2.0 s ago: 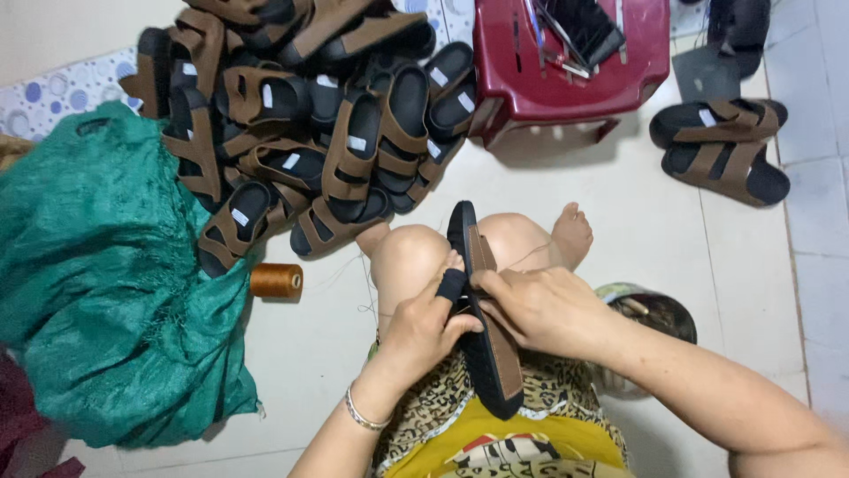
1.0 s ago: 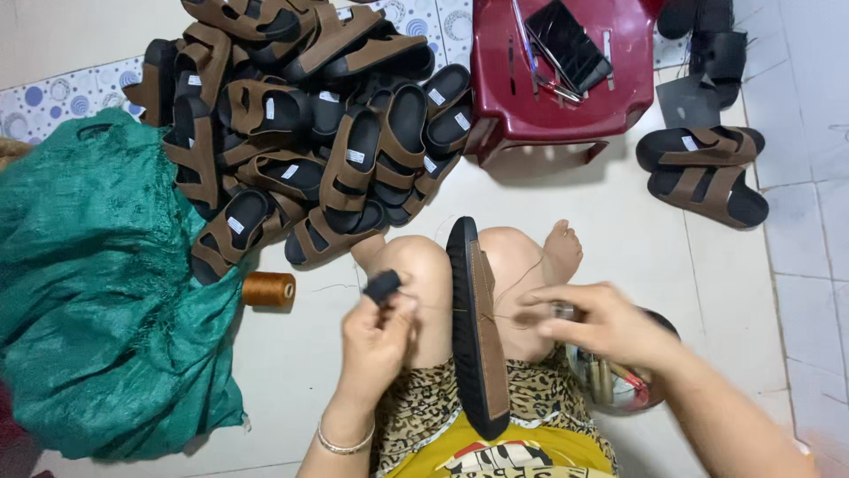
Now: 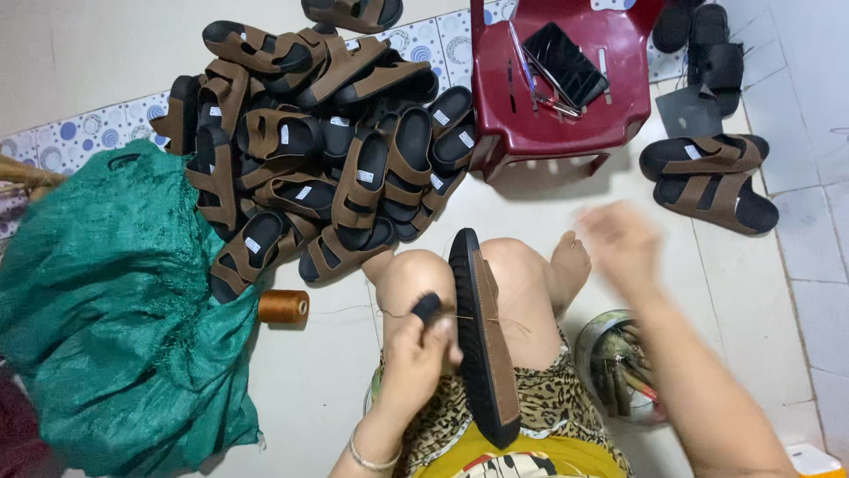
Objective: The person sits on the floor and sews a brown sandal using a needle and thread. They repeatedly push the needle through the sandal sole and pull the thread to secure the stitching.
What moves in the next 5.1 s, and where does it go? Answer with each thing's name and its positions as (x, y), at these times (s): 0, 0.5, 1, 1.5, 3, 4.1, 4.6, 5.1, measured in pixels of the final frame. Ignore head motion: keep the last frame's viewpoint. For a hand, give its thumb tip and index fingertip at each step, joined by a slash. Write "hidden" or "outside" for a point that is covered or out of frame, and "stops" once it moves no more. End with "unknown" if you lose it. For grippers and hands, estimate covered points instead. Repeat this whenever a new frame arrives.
sewing awl needle: (608, 239) (521, 347) (524, 277) (531, 306) (484, 308) (579, 284) (516, 331) (737, 200)
thin brown thread: (504, 323) (435, 293) (422, 310) (428, 314) (512, 253) (508, 307) (435, 317) (519, 306)
left hand: (446, 325)/(444, 314) (395, 279)/(407, 260) (331, 264)/(348, 258) (391, 307)/(360, 259) (484, 341)/(457, 264) (486, 353)/(480, 371) (515, 378)/(501, 373) (456, 358)/(443, 377)
right hand: (581, 237)/(581, 226) (511, 351)/(502, 333) (507, 267)/(501, 315) (539, 313)/(517, 290) (485, 310)/(486, 292) (557, 295)/(544, 288) (506, 323)/(484, 326) (705, 189)/(702, 182)

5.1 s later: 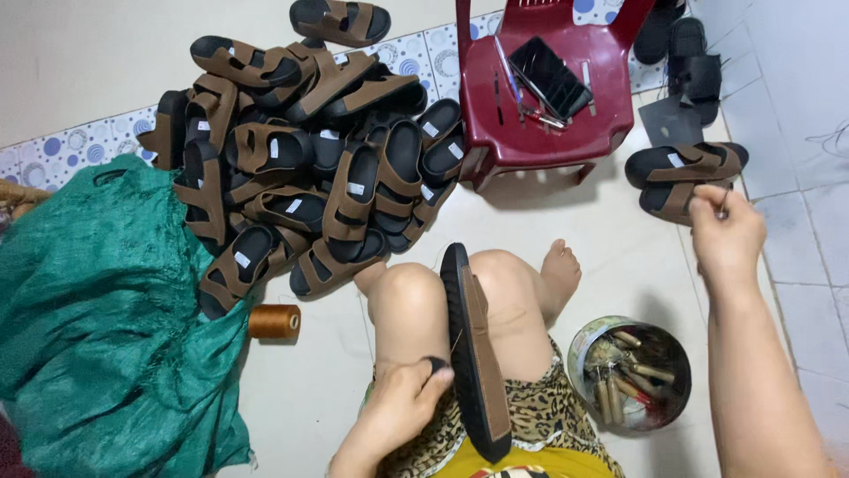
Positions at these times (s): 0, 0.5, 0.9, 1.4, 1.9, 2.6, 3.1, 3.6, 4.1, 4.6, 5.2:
brown sandal with black sole: (475, 353) (475, 353) (475, 353) (475, 353) (476, 347) (479, 347) (481, 347) (480, 335) (478, 347) stops
sewing awl needle: (720, 210) (519, 356) (511, 279) (502, 312) (489, 317) (477, 311) (483, 315) (538, 297) (503, 321) (676, 209) (529, 317)
thin brown thread: (511, 316) (422, 298) (418, 319) (430, 318) (509, 266) (509, 266) (509, 272) (428, 325) (424, 331) (501, 308) (416, 301)
left hand: (449, 369)/(437, 389) (346, 266)/(349, 248) (330, 278)/(348, 275) (397, 311)/(386, 281) (469, 344)/(449, 280) (467, 336)/(443, 293) (455, 326)/(447, 326) (501, 346)/(503, 343) (474, 367)/(477, 371) (451, 375)/(439, 391) (299, 277)/(327, 259)
right hand: (689, 199)/(686, 192) (500, 362)/(500, 367) (498, 274)/(486, 307) (515, 332)/(486, 298) (509, 335)/(477, 312) (481, 317)/(475, 293) (492, 325)/(482, 298) (518, 306)/(505, 305) (479, 334)/(462, 331) (644, 206)/(640, 184) (490, 317)/(483, 333)

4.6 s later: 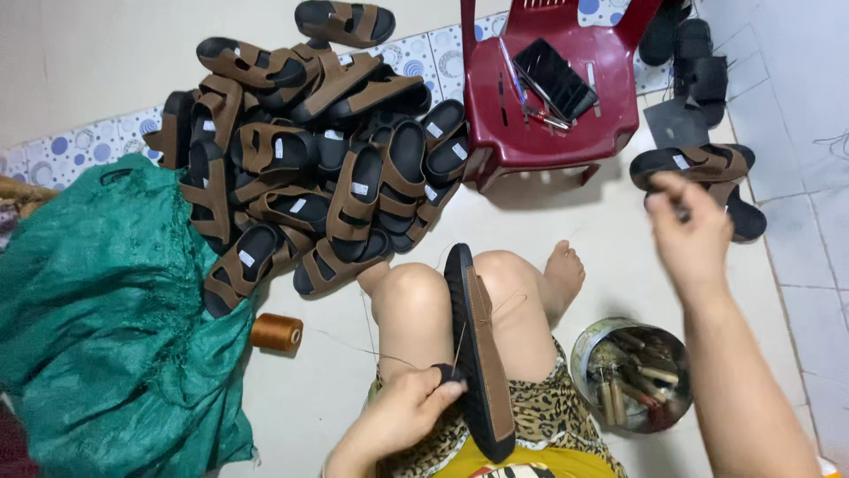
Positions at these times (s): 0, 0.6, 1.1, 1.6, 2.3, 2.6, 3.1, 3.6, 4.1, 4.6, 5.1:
brown sandal with black sole: (479, 353) (479, 353) (479, 353) (481, 349) (486, 343) (482, 346) (485, 346) (480, 339) (477, 332) (476, 331) (477, 349)
sewing awl needle: (681, 211) (532, 319) (579, 250) (494, 310) (479, 302) (483, 305) (486, 308) (531, 289) (529, 292) (530, 319) (504, 320)
thin brown thread: (504, 309) (419, 303) (425, 326) (507, 262) (507, 262) (516, 260) (518, 266) (422, 309) (420, 315) (414, 315) (412, 316)
left hand: (454, 376)/(441, 392) (302, 277)/(330, 259) (312, 306)/(321, 316) (469, 348)/(448, 257) (475, 340)/(453, 259) (466, 328)/(442, 306) (463, 322)/(451, 324) (498, 342)/(498, 355) (511, 360)/(487, 368) (511, 368)/(487, 373) (478, 345)/(479, 353)
right hand: (648, 208)/(645, 186) (492, 319)/(486, 335) (548, 240)/(552, 211) (508, 325)/(482, 300) (493, 315)/(485, 301) (486, 312)/(483, 288) (499, 320)/(482, 294) (512, 297)/(505, 306) (503, 289)/(500, 307) (504, 283)/(495, 296) (480, 325)/(464, 322)

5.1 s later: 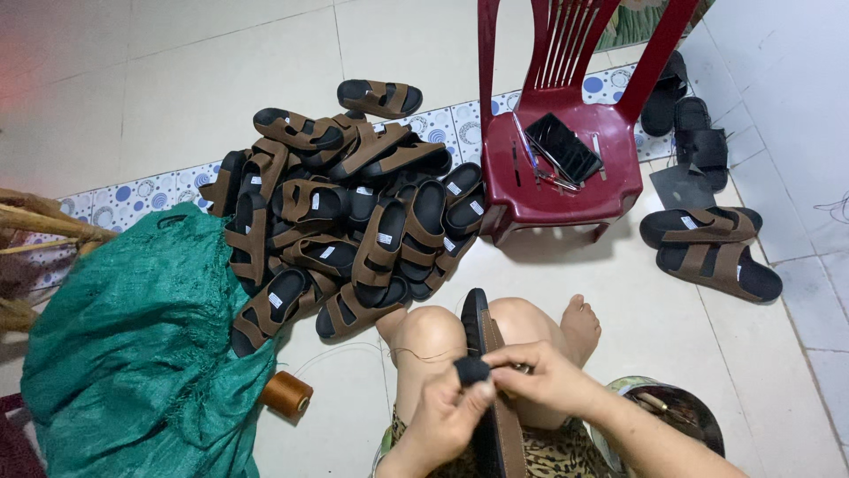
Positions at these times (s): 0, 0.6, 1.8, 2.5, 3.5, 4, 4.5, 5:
sewing awl needle: (517, 368) (581, 325) (555, 348) (509, 347) (503, 343) (513, 341) (501, 334) (511, 344)
thin brown thread: (431, 356) (521, 338) (436, 341) (516, 310) (516, 310) (516, 310) (516, 310) (476, 351)
left hand: (491, 386)/(493, 396) (472, 385)/(490, 383) (384, 336)/(370, 311) (487, 381)/(471, 304) (494, 385)/(468, 307) (498, 379)/(479, 298) (496, 374)/(476, 304) (474, 370)/(483, 364)
right hand: (494, 372)/(479, 369) (560, 316)/(557, 290) (554, 340)/(535, 310) (531, 354)/(502, 341) (514, 348)/(490, 323) (526, 351)/(500, 325) (493, 347)/(491, 320) (509, 355)/(498, 316)

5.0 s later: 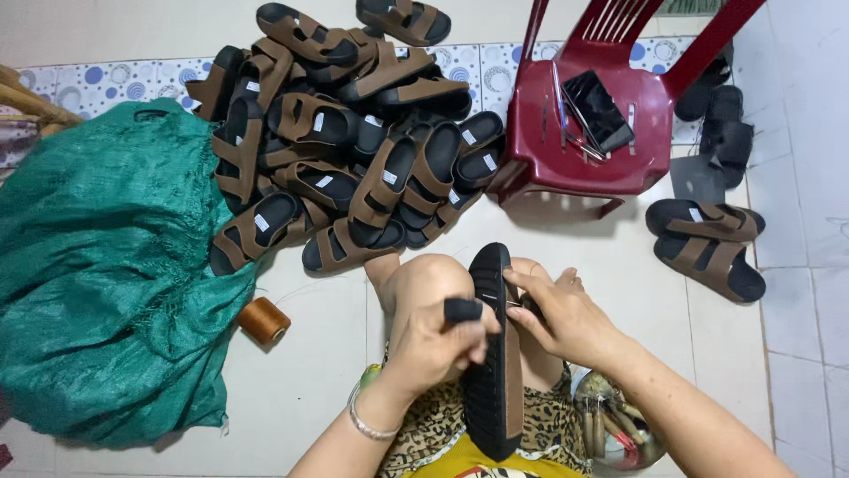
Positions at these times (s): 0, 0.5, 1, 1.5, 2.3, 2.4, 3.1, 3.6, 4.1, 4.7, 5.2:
brown sandal with black sole: (494, 353) (490, 354) (490, 353) (494, 349) (492, 352) (491, 352) (494, 352) (496, 352) (493, 372) (484, 378) (484, 378)
sewing awl needle: (517, 304) (607, 305) (524, 313) (515, 299) (522, 305) (539, 303) (565, 327) (519, 304) (560, 302) (531, 362) (541, 350)
thin brown thread: (494, 305) (486, 311) (528, 278) (417, 311) (419, 306) (509, 302) (528, 288) (419, 334) (522, 327) (473, 321) (452, 308)
left hand: (486, 324)/(494, 320) (442, 297)/(441, 315) (493, 320)/(472, 328) (494, 319)/(474, 334) (484, 318)/(487, 315) (476, 310)/(477, 313) (525, 341)/(480, 333) (534, 358)/(488, 337) (512, 386)/(479, 374) (463, 293)/(458, 333) (416, 210)/(436, 209)
right hand: (514, 315)/(509, 274) (610, 310)/(580, 279) (531, 329)/(510, 302) (523, 318)/(510, 292) (523, 319)/(512, 291) (557, 324)/(536, 292) (538, 330)/(545, 345) (543, 304)/(529, 288) (552, 288)/(548, 280) (519, 376)/(518, 340) (550, 325)/(531, 363)

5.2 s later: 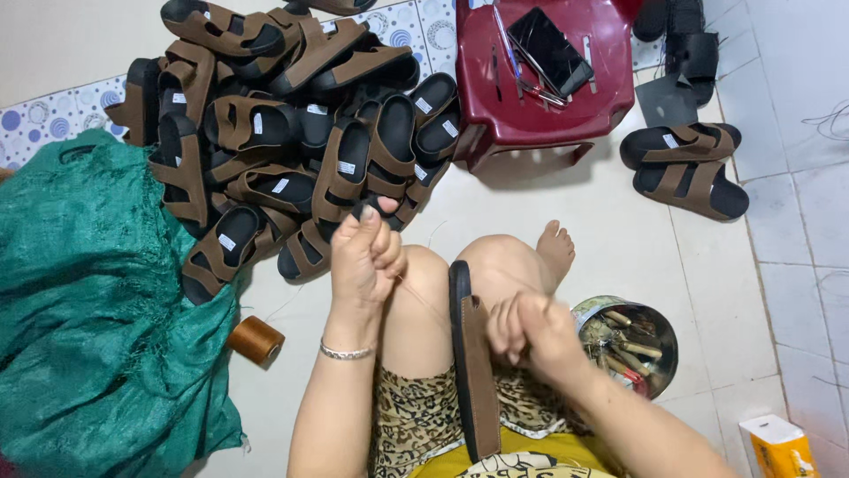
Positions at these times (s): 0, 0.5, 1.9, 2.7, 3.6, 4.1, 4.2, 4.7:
sewing awl needle: (523, 332) (550, 295) (485, 315) (513, 317) (558, 363) (692, 214) (687, 240) (522, 355)
thin brown thread: (424, 305) (420, 301) (521, 278) (490, 317) (516, 325) (529, 300) (517, 314) (481, 332)
left hand: (370, 207)/(390, 202) (377, 285)/(358, 253) (472, 357)/(456, 273) (483, 337)/(467, 340) (449, 361)/(426, 371) (451, 382)/(435, 398) (443, 377)/(465, 374) (404, 192)/(426, 193)
right hand: (527, 305)/(515, 346) (559, 309)/(540, 273) (505, 332)/(479, 314) (527, 333)/(501, 305) (540, 370)/(543, 372) (662, 207)/(664, 205) (661, 228)/(656, 218) (506, 368)/(501, 374)

